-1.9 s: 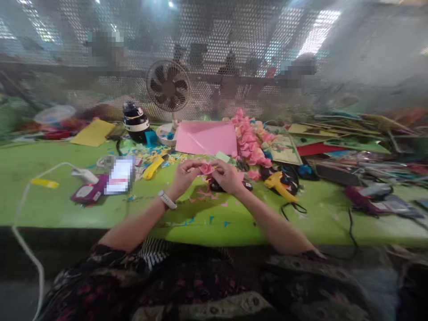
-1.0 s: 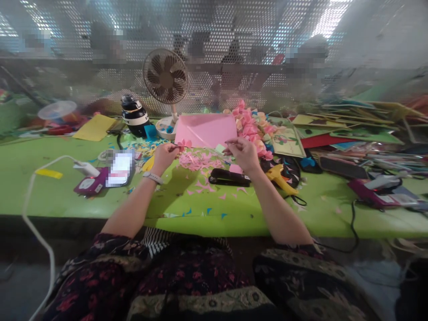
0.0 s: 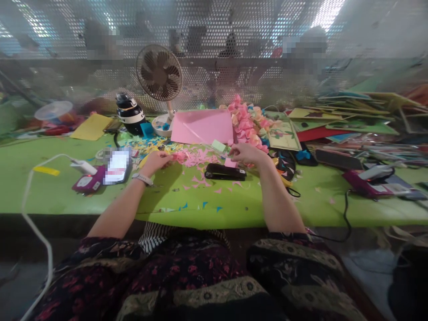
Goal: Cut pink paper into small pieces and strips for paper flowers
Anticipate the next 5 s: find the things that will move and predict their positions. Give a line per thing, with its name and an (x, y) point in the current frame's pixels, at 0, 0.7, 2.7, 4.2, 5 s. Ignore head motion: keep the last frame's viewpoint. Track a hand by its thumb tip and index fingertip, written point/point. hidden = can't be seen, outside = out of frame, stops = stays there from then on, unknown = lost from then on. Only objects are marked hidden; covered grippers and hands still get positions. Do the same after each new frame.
black-handled scissors: (238, 153) (238, 153) (244, 153) (205, 158) (204, 158)
small folded pink paper: (231, 163) (200, 156) (190, 151) (183, 143) (182, 143)
left hand: (174, 157)/(170, 162) (199, 149)/(198, 157) (197, 156)/(190, 155) (189, 145)/(182, 151) (190, 147)/(183, 151)
right hand: (231, 160)/(229, 157) (202, 158)/(197, 157) (244, 154)/(250, 157) (198, 166)/(208, 165) (197, 166)/(207, 166)

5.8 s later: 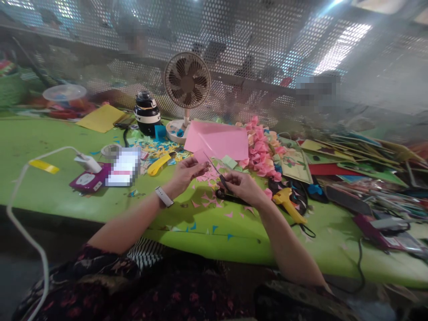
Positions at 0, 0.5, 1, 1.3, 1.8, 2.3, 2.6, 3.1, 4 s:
black-handled scissors: (221, 176) (221, 176) (221, 176) (219, 179) (219, 184) (244, 165) (251, 166) (252, 170) (251, 173)
small folded pink paper: (201, 158) (202, 159) (205, 162) (202, 167) (199, 171) (199, 175) (201, 181) (201, 198) (201, 198)
left hand: (209, 164)/(200, 164) (211, 166)/(202, 166) (213, 170)/(207, 170) (202, 158)/(208, 159) (198, 160)/(208, 161) (204, 162)/(206, 167) (210, 171)/(206, 171) (217, 181)/(212, 179) (218, 182)/(214, 182)
right hand: (215, 184)/(223, 186) (214, 183)/(221, 186) (214, 181)/(222, 186) (214, 184)/(222, 191) (209, 187)/(220, 194) (239, 168)/(245, 174) (249, 170)/(254, 175) (249, 174)/(254, 175) (248, 179)/(253, 180)

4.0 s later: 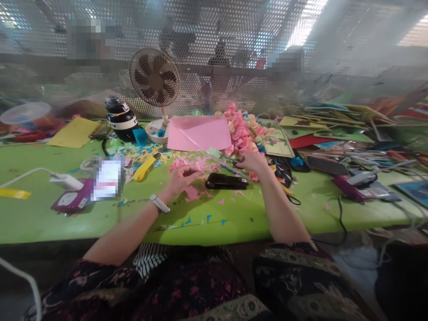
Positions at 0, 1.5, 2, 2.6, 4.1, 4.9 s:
small pink paper flower: (179, 164) (179, 164) (179, 166) (181, 165) (197, 162) (198, 160)
left hand: (205, 174)/(202, 174) (205, 178)/(203, 179) (174, 165)/(175, 166) (171, 169)/(175, 168) (194, 165)/(192, 160) (194, 164)/(192, 164)
right hand: (236, 165)/(241, 165) (201, 174)/(206, 175) (203, 166)/(210, 167) (193, 175)/(195, 177) (203, 165)/(199, 157) (203, 164)/(199, 164)

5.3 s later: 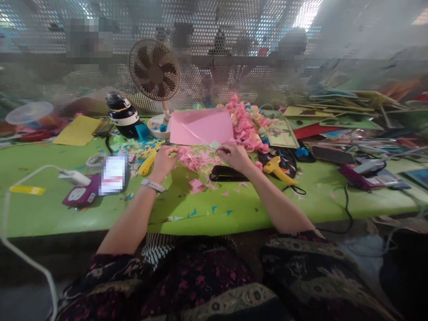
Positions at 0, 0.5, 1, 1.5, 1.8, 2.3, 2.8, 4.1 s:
small pink paper flower: (183, 152) (184, 155) (185, 157) (186, 158) (188, 161) (189, 161) (189, 161) hidden
left hand: (182, 153)/(179, 155) (183, 155)/(181, 157) (183, 157)/(180, 158) (183, 156)/(181, 154) (183, 156)/(181, 150) (186, 158)/(186, 153) (187, 157)/(187, 153) (201, 159)/(197, 157)
right hand: (218, 151)/(216, 154) (211, 156)/(210, 157) (198, 169)/(199, 170) (200, 163)/(200, 166) (195, 164)/(197, 162) (212, 167)/(219, 164) (214, 163)/(218, 163) (193, 151)/(197, 153)

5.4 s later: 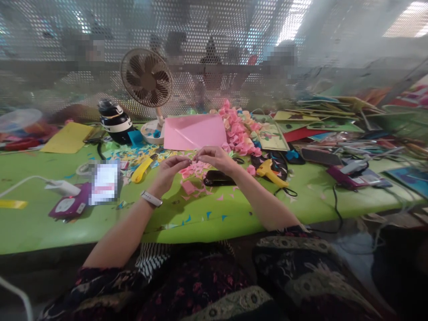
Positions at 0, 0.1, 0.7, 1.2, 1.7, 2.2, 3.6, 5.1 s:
thin pink paper strip: (193, 160) (194, 162) (198, 169) (196, 167) (197, 165) (187, 159) (183, 154) (186, 156)
left hand: (190, 162)/(188, 162) (192, 164)/(189, 163) (195, 168)/(195, 170) (193, 165)/(192, 170) (196, 167)/(192, 171) (189, 157)/(185, 161) (183, 154)/(181, 156) (186, 153)/(183, 158)
right hand: (195, 159)/(196, 161) (198, 159)/(198, 161) (202, 168)/(203, 169) (202, 165)/(204, 164) (203, 161)/(204, 160) unknown

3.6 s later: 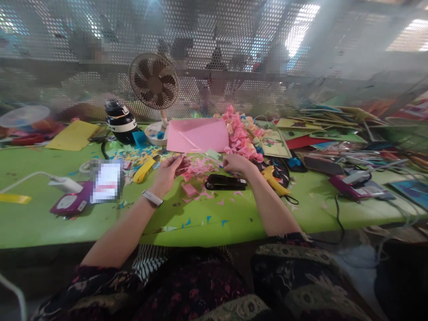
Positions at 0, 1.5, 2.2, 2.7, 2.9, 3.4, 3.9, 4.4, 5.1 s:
thin pink paper strip: (185, 157) (189, 159) (188, 159) (193, 162) (194, 163) (194, 163) (188, 157) (181, 153) (186, 155)
thin blue pen: (221, 165) hidden hidden hidden hidden hidden (226, 170) (226, 170) (206, 157)
left hand: (186, 156)/(184, 159) (188, 156)/(185, 160) (189, 157)/(192, 161) (193, 163)/(194, 166) (188, 161)/(194, 165) (193, 162)/(193, 165) (186, 158)/(186, 159) (174, 151)/(176, 152) (186, 155)/(185, 157)
right hand: (227, 170)/(224, 168) (194, 166)/(198, 134) (194, 167)/(188, 147) (197, 165)/(190, 150) (197, 165)/(190, 152) (199, 163)/(192, 152) (234, 153)/(234, 155) (227, 164)/(225, 164) (210, 163)/(207, 164)

